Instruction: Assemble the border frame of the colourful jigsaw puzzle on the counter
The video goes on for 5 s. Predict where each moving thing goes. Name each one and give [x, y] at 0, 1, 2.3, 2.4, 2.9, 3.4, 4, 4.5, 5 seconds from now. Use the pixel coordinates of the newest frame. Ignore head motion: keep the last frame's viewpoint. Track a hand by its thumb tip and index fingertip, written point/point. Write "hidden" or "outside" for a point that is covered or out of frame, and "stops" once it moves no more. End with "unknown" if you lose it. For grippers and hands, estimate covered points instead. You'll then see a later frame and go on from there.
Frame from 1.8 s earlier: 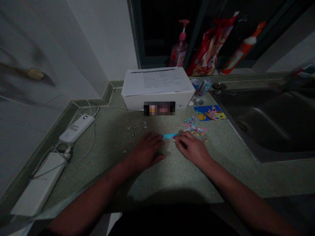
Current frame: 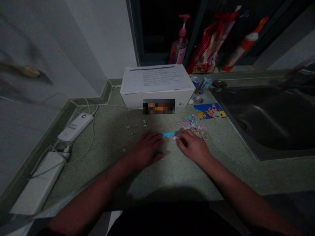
small pale jigsaw piece: [175, 138] [175, 139] [180, 134] [179, 134] [168, 150] [146, 137] [122, 129] hidden hidden
left hand: [165, 156]/[165, 143] [165, 156]/[165, 143] [164, 156]/[164, 143] [164, 155]/[164, 144] [168, 154]/[166, 154] [145, 136]/[146, 138] [120, 131]/[122, 131] [125, 140]/[128, 138] [127, 142]/[128, 142]
right hand: [179, 139]/[176, 137] [176, 140]/[176, 138] [183, 134]/[182, 134] [183, 135]/[181, 135] [171, 152]/[169, 153] [174, 147]/[171, 146] [176, 144]/[173, 144] stops

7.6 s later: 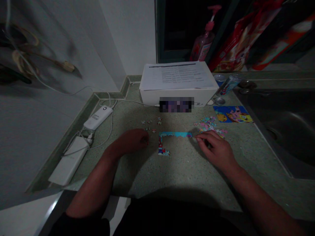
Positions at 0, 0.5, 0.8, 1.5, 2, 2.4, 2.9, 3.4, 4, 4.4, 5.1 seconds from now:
small multicoloured jigsaw piece: [147, 129] [147, 129] [147, 129] [147, 129] [161, 134] [171, 150] [172, 151] [171, 152] stops
left hand: [144, 143]/[147, 144] [140, 136]/[141, 136] [135, 135]/[136, 136] [146, 130]/[146, 130] [157, 135]/[158, 135] [169, 150]/[169, 148] [165, 147]/[166, 144] [163, 153]/[164, 155] stops
right hand: [198, 139]/[196, 139] [198, 139]/[195, 139] [198, 139]/[195, 139] [195, 141]/[192, 141] [179, 150]/[174, 144] [174, 156]/[171, 154] [176, 154]/[172, 150] [174, 156]/[172, 152] [174, 156]/[172, 151] [174, 156]/[171, 154] [173, 155]/[169, 153]

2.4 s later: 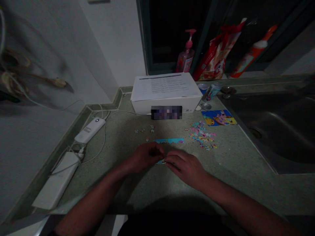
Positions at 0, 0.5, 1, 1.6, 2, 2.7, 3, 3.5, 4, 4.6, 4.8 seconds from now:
left hand: [163, 158]/[162, 156] [159, 155]/[160, 152] [157, 161]/[158, 163] [159, 161]/[159, 164] [159, 161]/[160, 164] [158, 161]/[160, 164] [158, 161]/[159, 165] [158, 161]/[158, 165] [158, 161]/[158, 164] [129, 135]/[130, 136] [131, 146]/[134, 145]

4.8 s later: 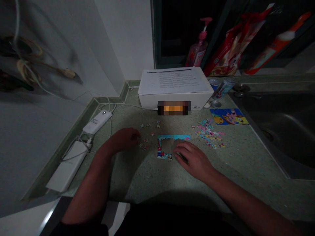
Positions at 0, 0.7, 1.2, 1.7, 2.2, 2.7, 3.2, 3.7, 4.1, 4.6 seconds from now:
left hand: [137, 140]/[139, 139] [137, 146]/[140, 145] [139, 147]/[140, 147] [143, 130]/[146, 124] [147, 126]/[150, 126] [150, 130]/[150, 129] [149, 130]/[149, 128] [143, 129]/[146, 126] [146, 131]/[148, 131] [143, 130]/[145, 130]

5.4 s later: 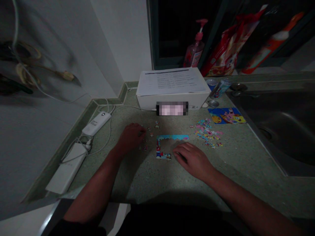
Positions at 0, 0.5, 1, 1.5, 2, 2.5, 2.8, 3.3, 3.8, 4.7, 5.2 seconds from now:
small green and white jigsaw piece: [157, 126] [157, 126] [157, 126] [156, 127] [156, 127] [165, 136] [175, 150] [176, 152] [176, 153] [175, 153] [173, 157]
left hand: [143, 133]/[146, 134] [154, 130]/[155, 127] [155, 129]/[156, 128] [155, 129]/[156, 128] [155, 129]/[155, 128] [164, 136]/[164, 136] [174, 151]/[176, 152] [174, 152]/[173, 151] [172, 152]/[171, 154] [170, 151]/[169, 156] [164, 152]/[164, 155]
right hand: [176, 154]/[173, 154] [175, 154]/[172, 155] [175, 154]/[172, 155] [175, 154]/[173, 155] [175, 154]/[173, 155] [178, 151]/[174, 146] [177, 152]/[175, 150] [178, 153]/[177, 154] [180, 157]/[175, 157] [176, 155]/[173, 150] [176, 160]/[174, 156]

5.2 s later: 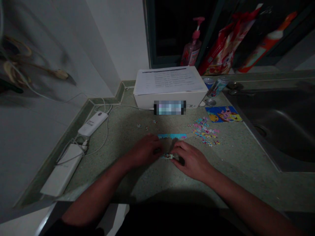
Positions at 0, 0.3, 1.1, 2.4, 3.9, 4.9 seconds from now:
small mottled jigsaw piece: [147, 128] [147, 128] [147, 128] [147, 128] [147, 127] [171, 150]
left hand: [162, 151]/[162, 154] [163, 154]/[162, 156] [165, 156]/[164, 157] [165, 155]/[165, 157] [146, 129]/[147, 127] [170, 151]/[168, 151]
right hand: [174, 159]/[172, 155] [174, 159]/[170, 155] [172, 159]/[169, 154] [171, 158]/[169, 156] [175, 152]/[172, 150] [173, 155]/[170, 150]

